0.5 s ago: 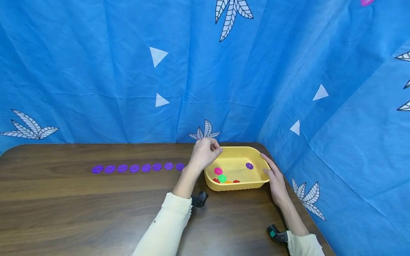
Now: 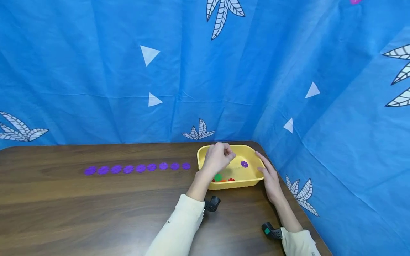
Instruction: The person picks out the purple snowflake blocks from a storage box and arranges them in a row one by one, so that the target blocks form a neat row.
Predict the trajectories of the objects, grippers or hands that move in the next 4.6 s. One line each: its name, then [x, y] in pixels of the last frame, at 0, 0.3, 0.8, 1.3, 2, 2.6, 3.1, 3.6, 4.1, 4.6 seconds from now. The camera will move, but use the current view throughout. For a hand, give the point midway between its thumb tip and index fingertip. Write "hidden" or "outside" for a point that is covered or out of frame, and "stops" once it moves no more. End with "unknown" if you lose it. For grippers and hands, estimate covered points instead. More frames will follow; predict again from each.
purple snowflake block: [244, 164] hidden hidden hidden hidden [241, 163] [228, 153] [199, 149] [169, 152] [131, 155]
left hand: [234, 156] [250, 162] [251, 174] [238, 173] [234, 170] [242, 161] [230, 151] [199, 147] [168, 149] [129, 153]

